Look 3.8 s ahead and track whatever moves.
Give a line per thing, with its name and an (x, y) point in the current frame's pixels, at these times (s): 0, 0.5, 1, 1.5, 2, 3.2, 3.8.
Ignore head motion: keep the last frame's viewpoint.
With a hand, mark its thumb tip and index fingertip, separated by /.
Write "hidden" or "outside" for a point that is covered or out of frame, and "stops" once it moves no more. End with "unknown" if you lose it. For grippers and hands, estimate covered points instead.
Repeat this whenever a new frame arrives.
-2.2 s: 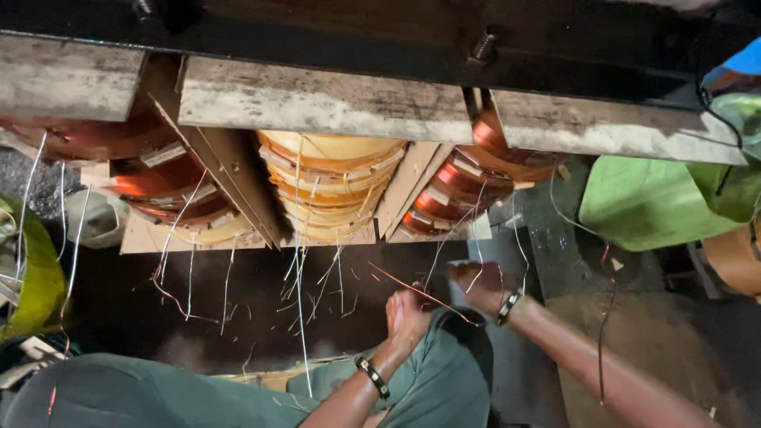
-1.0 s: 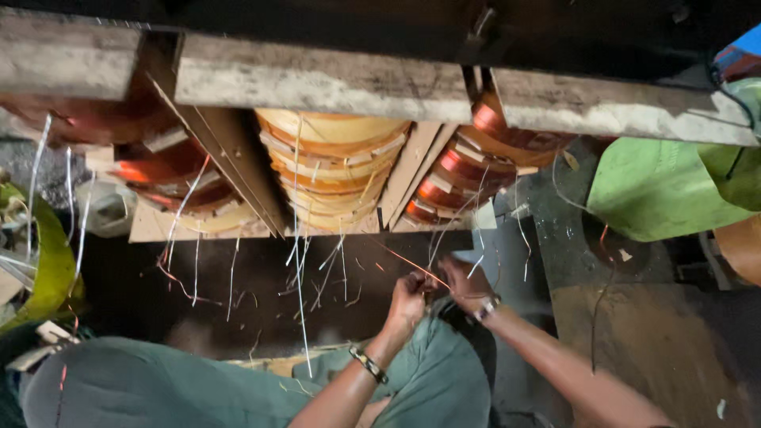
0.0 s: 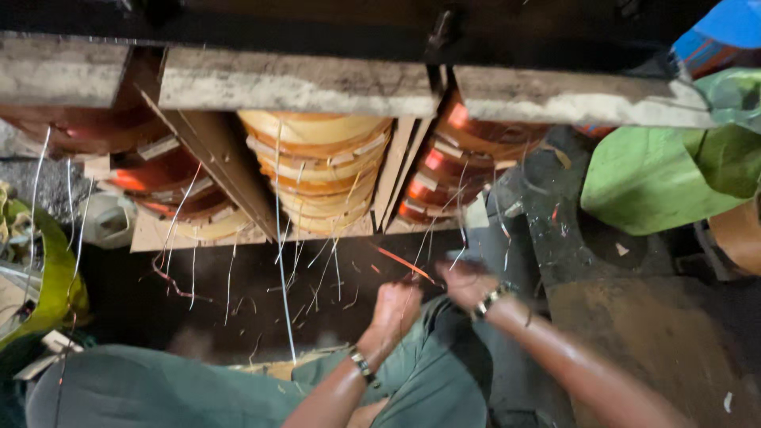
small scraping knife: (439, 269) (457, 261) (455, 226) (433, 277) (456, 230) (437, 268) (447, 261)
left hand: (414, 295)/(415, 291) (414, 296)/(412, 291) (427, 285)/(430, 290) (420, 283)/(422, 289) (424, 297)/(425, 275) (426, 286)/(429, 283) (428, 282)/(427, 288)
right hand: (452, 264)/(452, 263) (452, 259)/(453, 261) (447, 277)/(449, 279) (440, 271)/(444, 271) (457, 254)/(456, 251) (457, 269)/(454, 269) (452, 272)/(453, 272)

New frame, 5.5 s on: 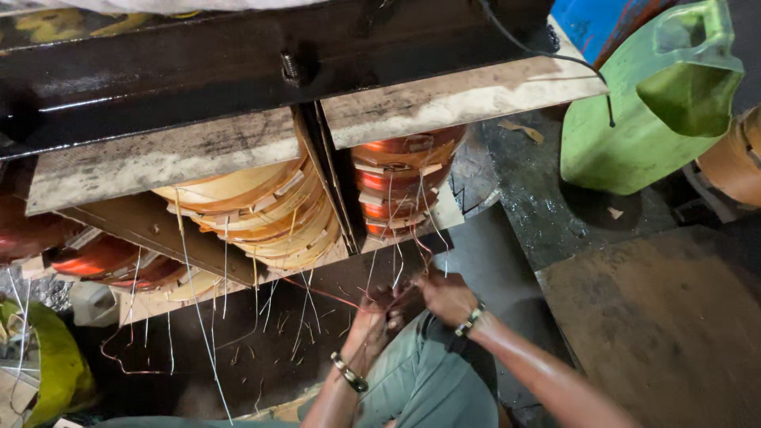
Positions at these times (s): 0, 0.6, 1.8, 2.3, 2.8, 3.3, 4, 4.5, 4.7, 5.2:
small scraping knife: (414, 282) (409, 251) (429, 260) (430, 246) (422, 223) (435, 262) (443, 268) (427, 270) (420, 224) (428, 226)
left hand: (372, 287)/(398, 297) (393, 297)/(398, 301) (424, 278)/(431, 279) (419, 281)/(426, 285) (399, 286)/(411, 300) (430, 288)/(425, 290) (381, 277)/(378, 269) (417, 301)/(409, 288) (422, 304)/(411, 296) (428, 298)/(423, 299)
right hand: (428, 288)/(417, 277) (407, 266)/(412, 268) (450, 242)/(440, 237) (442, 256)/(441, 253) (440, 235)/(436, 228) (438, 269)/(440, 265) (453, 279)/(453, 279) (439, 271)/(440, 264) (433, 246)/(429, 235) (438, 243)/(427, 228)

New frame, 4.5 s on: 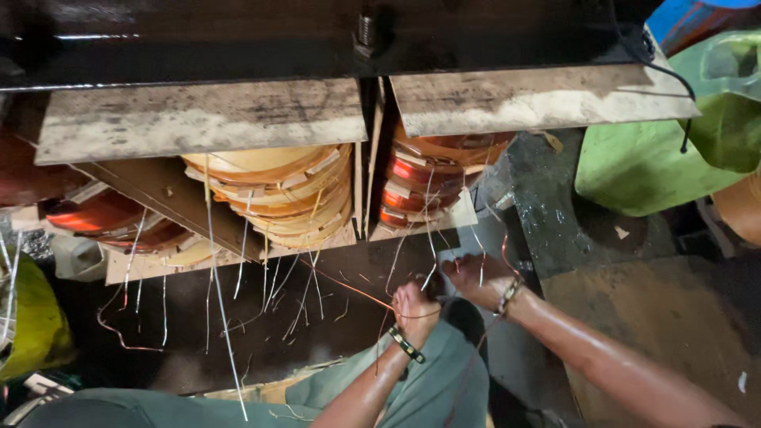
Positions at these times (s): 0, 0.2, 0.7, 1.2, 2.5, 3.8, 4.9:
small scraping knife: (444, 266) (443, 218) (449, 221) (444, 260) (449, 269) (441, 259) (471, 280)
left hand: (429, 296)/(422, 283) (433, 300)/(423, 290) (442, 295)/(437, 296) (434, 287)/(439, 285) (440, 301)/(438, 297) (434, 297)/(432, 287) (400, 293)/(396, 279)
right hand: (456, 269)/(457, 262) (453, 243)/(451, 231) (458, 240)/(448, 223) (451, 259)/(452, 267) (453, 263)/(459, 267) (446, 261)/(441, 265) (485, 297)/(476, 289)

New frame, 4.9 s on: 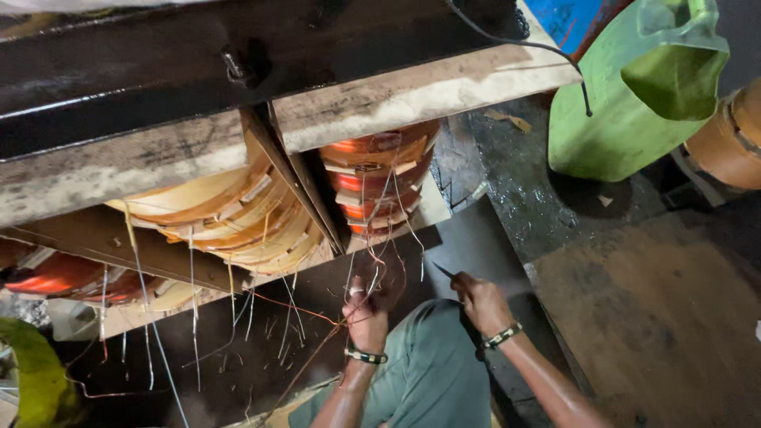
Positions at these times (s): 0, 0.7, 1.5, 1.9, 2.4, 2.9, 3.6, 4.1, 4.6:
small scraping knife: (448, 273) (420, 262) (427, 254) (448, 271) (445, 270) (421, 244) (435, 279) (453, 287) (407, 235)
left hand: (383, 298)/(378, 285) (415, 289)/(416, 287) (417, 305)/(421, 290) (373, 285)/(364, 276) (360, 299)/(364, 293) (412, 311)/(410, 299) (402, 290)/(404, 293) (356, 308)/(358, 296) (361, 320)/(368, 323)
right hand: (465, 288)/(455, 281) (433, 269)/(433, 267) (439, 266)/(427, 256) (462, 281)/(457, 275) (460, 285)/(454, 279) (423, 256)/(422, 250) (453, 287)/(439, 282) (464, 297)/(465, 296) (407, 252)/(410, 251)

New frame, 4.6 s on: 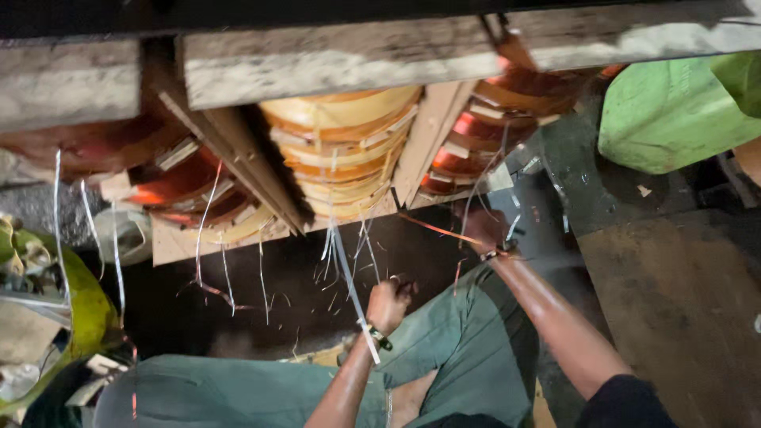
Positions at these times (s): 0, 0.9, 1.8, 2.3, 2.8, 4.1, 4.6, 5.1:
small scraping knife: (458, 210) (441, 256) (464, 212) (440, 250) (468, 245) (445, 237) (475, 214) (460, 254)
thin coil lead wire: hidden (438, 229) (436, 248) (432, 246) (419, 233) (431, 249) (439, 244) (445, 237)
left hand: (410, 285)/(415, 289) (418, 283)/(422, 285) (420, 302)/(419, 295) (413, 293)/(415, 286) (398, 252)/(404, 256) (428, 303)/(418, 294) (421, 292)/(427, 287) (419, 300)/(420, 284)
right hand: (456, 227)/(457, 226) (461, 250)/(460, 250) (459, 248)/(464, 246) (449, 263)/(443, 253) (479, 253)/(480, 250) (451, 243)/(449, 245) (463, 230)/(470, 236) (469, 262)/(470, 261)

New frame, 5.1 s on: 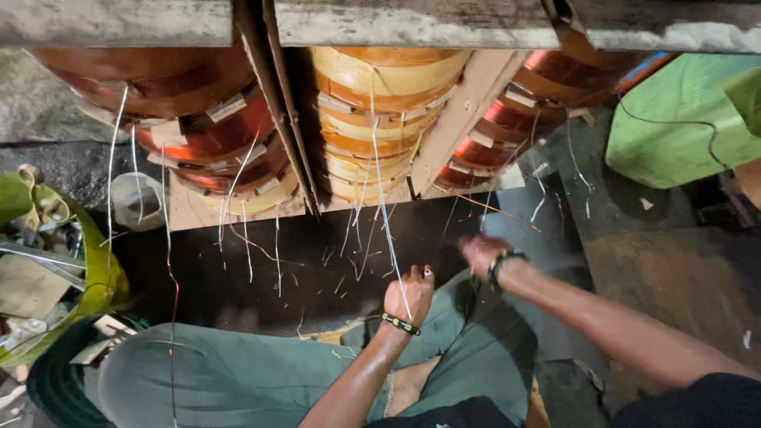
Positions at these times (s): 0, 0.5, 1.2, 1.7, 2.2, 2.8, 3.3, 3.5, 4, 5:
small scraping knife: (461, 244) (435, 258) (473, 235) (467, 218) (434, 268) (455, 233) (443, 245) (453, 237) (427, 264) (438, 255)
thin coil lead wire: (448, 224) (444, 225) (423, 221) (439, 232) (440, 237) (423, 214) (437, 236) (439, 236) (441, 238) (436, 234)
left hand: (421, 284)/(422, 269) (421, 283)/(422, 270) (395, 240)/(396, 247) (429, 286)/(426, 276) (428, 289)/(421, 282) (386, 256)/(392, 237) (424, 292)/(420, 282) (423, 291)/(420, 280) (421, 292)/(421, 282) (412, 285)/(417, 274)
right hand: (470, 251)/(470, 251) (459, 253)/(460, 256) (485, 243)/(487, 242) (457, 248)/(452, 245) (445, 267)/(455, 274) (461, 256)/(460, 253) (455, 250)/(448, 245) (458, 237)/(461, 241) (443, 252)/(450, 264) (461, 256)/(456, 249)

